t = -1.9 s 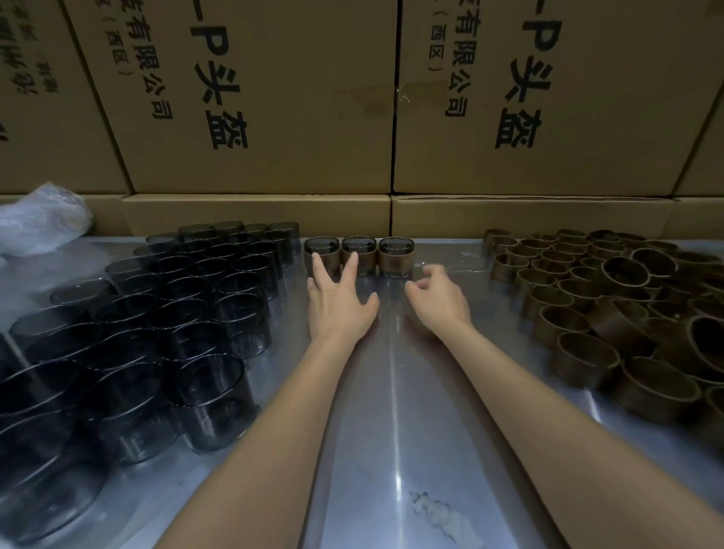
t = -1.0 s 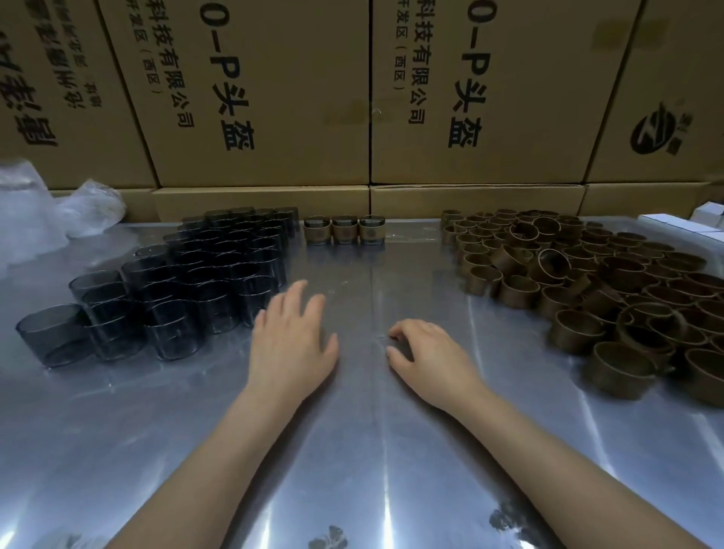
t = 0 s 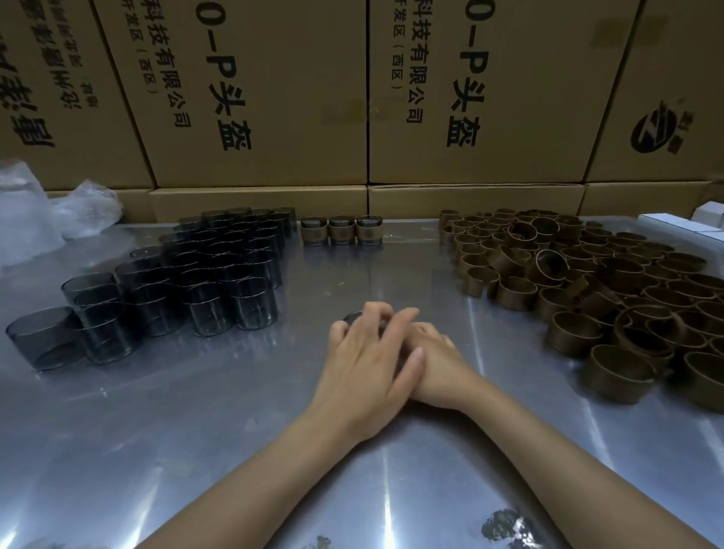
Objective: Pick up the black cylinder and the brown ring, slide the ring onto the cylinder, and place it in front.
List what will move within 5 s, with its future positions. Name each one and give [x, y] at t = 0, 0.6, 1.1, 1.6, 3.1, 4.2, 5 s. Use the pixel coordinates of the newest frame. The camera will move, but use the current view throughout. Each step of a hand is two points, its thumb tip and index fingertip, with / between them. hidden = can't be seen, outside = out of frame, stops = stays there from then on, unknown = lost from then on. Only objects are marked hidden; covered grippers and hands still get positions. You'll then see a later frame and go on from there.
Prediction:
smoky black glass cylinder: [358, 325] [415, 311] [411, 324] [411, 324] [407, 323] [400, 319] [400, 311]
brown ring sleeve: [516, 293] [516, 293] [516, 293] [504, 293] [409, 297] [397, 283] [399, 276]
left hand: [419, 344]/[417, 305] [409, 321]/[405, 301] [374, 301]/[388, 311] [350, 290]/[372, 302] [402, 313]/[404, 280] [388, 283]/[401, 289] [372, 280]/[387, 286]
right hand: [373, 358]/[370, 341] [393, 314]/[415, 283] [418, 299]/[435, 272] [487, 303]/[506, 284] [412, 300]/[412, 260] [411, 285]/[397, 285] [422, 271]/[406, 268]

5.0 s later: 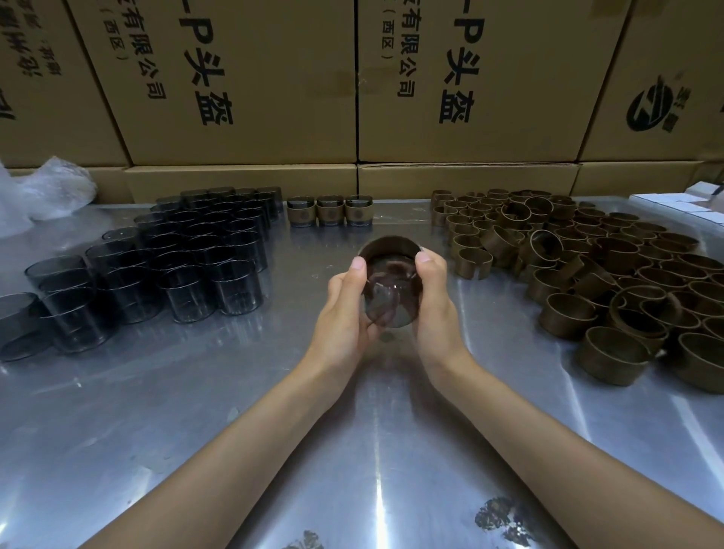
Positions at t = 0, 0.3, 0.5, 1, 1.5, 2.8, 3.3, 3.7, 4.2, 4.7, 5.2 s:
smoky black glass cylinder: [391, 294] [385, 291] [372, 294] [381, 283] [395, 329] [384, 254] [388, 218] [384, 210] stops
brown ring sleeve: [390, 258] [385, 261] [373, 267] [381, 293] [393, 310] [383, 256] [388, 221] [383, 213] stops
left hand: [362, 261]/[377, 268] [359, 262]/[375, 263] [353, 264]/[367, 261] [366, 283]/[389, 286] [371, 256]/[399, 297] [320, 238]/[320, 230] [310, 222]/[291, 208] [314, 218]/[291, 204] [314, 220]/[293, 204] [327, 267]/[333, 254] [287, 299]/[276, 258]
right hand: [415, 252]/[397, 249] [404, 259]/[384, 253] [389, 272]/[366, 294] [411, 278]/[378, 280] [397, 251]/[392, 294] [371, 260]/[398, 227] [380, 220]/[407, 216] [379, 212]/[401, 219] [382, 211]/[416, 201] [378, 261]/[380, 259] [380, 326]/[378, 305]

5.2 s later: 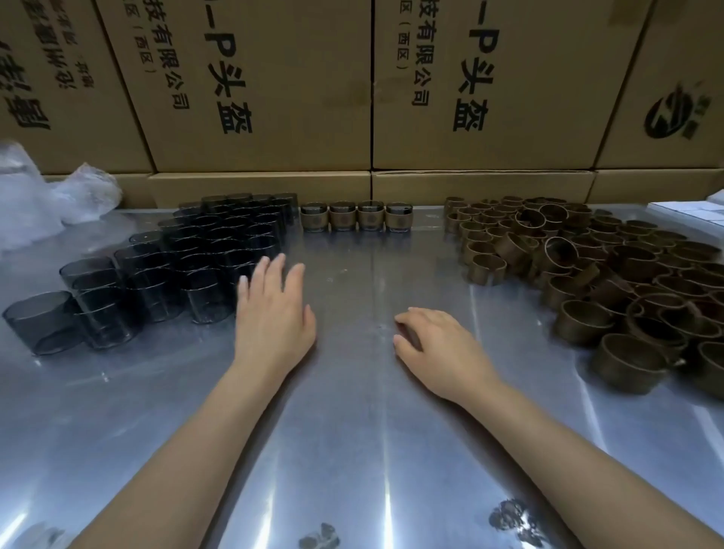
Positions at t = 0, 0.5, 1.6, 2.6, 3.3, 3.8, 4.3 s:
smoky black glass cylinder: [246, 281] [341, 291] [399, 314] [398, 315] [401, 314] [401, 315] [410, 307]
brown ring sleeve: [486, 268] [486, 268] [487, 268] [401, 281] [403, 290] [403, 286] [411, 274]
left hand: [304, 301]/[294, 261] [338, 293]/[349, 264] [349, 285]/[370, 293] [379, 285]/[399, 282] [386, 286]/[394, 282] [385, 278]/[412, 289] [390, 268]/[404, 283]
right hand: [394, 329]/[392, 309] [370, 336]/[389, 300] [480, 279]/[494, 259] [386, 314]/[392, 308] [417, 278]/[412, 287] [406, 282]/[404, 292] [423, 261]/[401, 281]

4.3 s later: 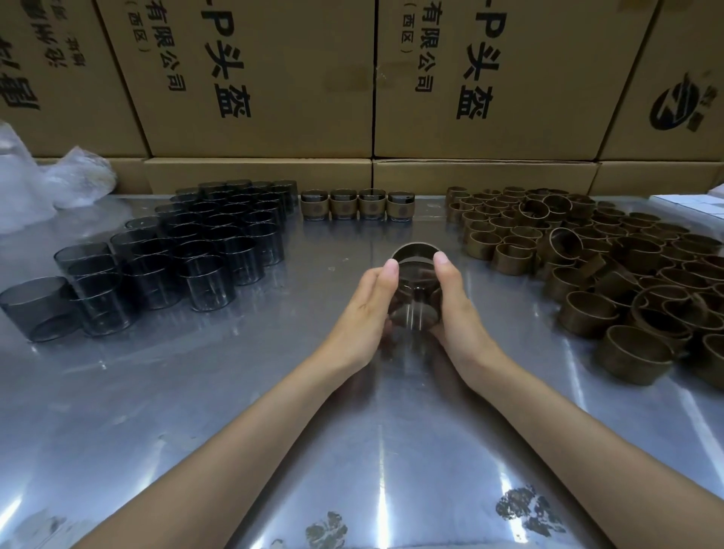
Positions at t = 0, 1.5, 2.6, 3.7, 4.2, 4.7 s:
smoky black glass cylinder: [415, 297] [417, 279] [413, 335] [427, 226] [429, 207] [430, 207]
brown ring sleeve: [416, 264] [417, 282] [413, 310] [427, 229] [429, 210] [430, 211]
left hand: [396, 256]/[410, 272] [387, 271]/[425, 269] [384, 258]/[402, 309] [332, 231]/[301, 211] [336, 220]/[306, 199] [338, 223]/[312, 200]
right hand: [430, 250]/[405, 271] [452, 251]/[395, 264] [427, 254]/[398, 292] [416, 225]/[446, 212] [425, 209]/[447, 215] [425, 210]/[453, 209]

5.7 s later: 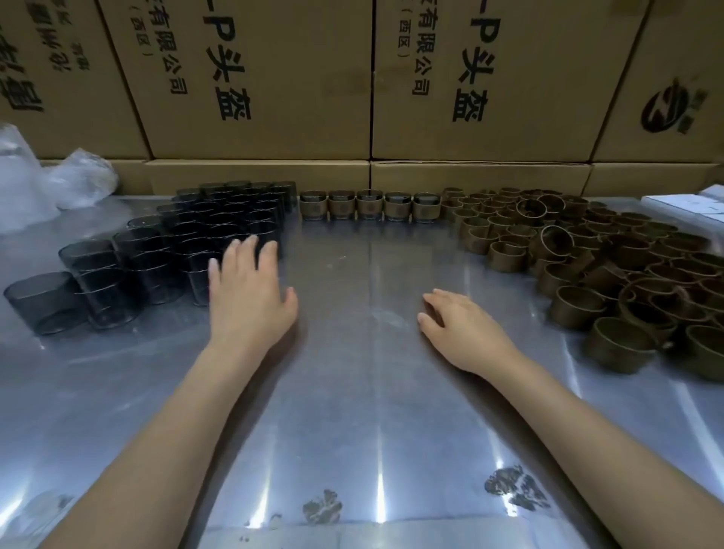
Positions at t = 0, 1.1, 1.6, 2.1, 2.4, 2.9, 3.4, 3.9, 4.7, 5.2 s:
smoky black glass cylinder: [204, 278] [398, 271] [411, 301] [410, 301] [410, 301] [410, 301] [400, 301] [395, 297] [405, 290] [403, 288]
brown ring sleeve: [578, 309] [578, 309] [578, 309] [574, 308] [494, 287] [465, 260] [402, 280] [393, 270] [402, 257] [402, 279]
left hand: [287, 285]/[267, 241] [389, 283]/[385, 231] [370, 313]/[389, 293] [366, 308]/[380, 292] [366, 308]/[381, 295] [388, 290]/[386, 254] [431, 307]/[411, 259] [393, 273]/[407, 268] [393, 251]/[420, 259] [381, 261]/[405, 263]
right hand: [417, 309]/[421, 288] [386, 297]/[407, 261] [385, 303]/[410, 275] [504, 299]/[519, 280] [490, 286]/[494, 247] [422, 252]/[458, 240] [409, 250]/[406, 256] [408, 257]/[395, 261] [427, 245]/[409, 248] [422, 251]/[411, 243]

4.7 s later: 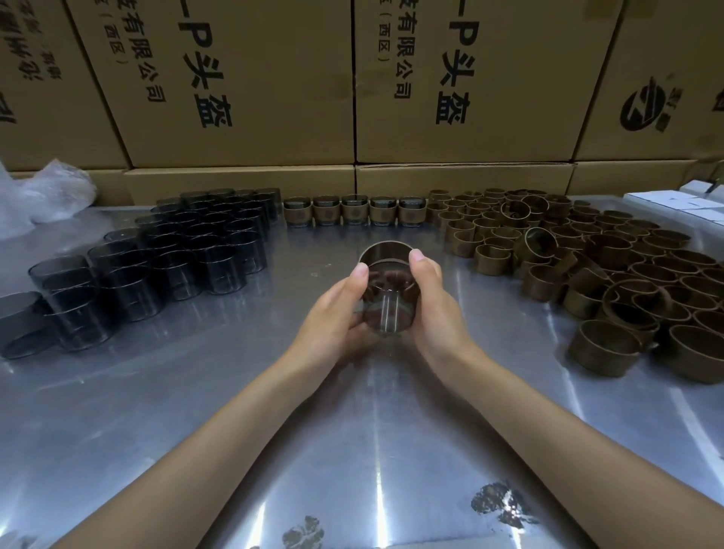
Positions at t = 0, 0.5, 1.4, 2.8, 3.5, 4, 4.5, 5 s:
smoky black glass cylinder: [389, 299] [388, 296] [383, 296] [346, 276] [301, 224] [298, 221] stops
brown ring sleeve: [388, 263] [387, 285] [381, 300] [345, 280] [301, 226] [298, 223] stops
left hand: [373, 262]/[401, 269] [363, 272]/[387, 272] [358, 297]/[394, 290] [363, 294]/[338, 257] [314, 229]/[287, 219] [309, 224]/[277, 212] [306, 224]/[272, 212] [320, 255]/[319, 247]
right hand: [408, 254]/[391, 256] [404, 259]/[393, 250] [410, 268]/[360, 280] [390, 272]/[389, 275] [367, 282]/[371, 285] stops

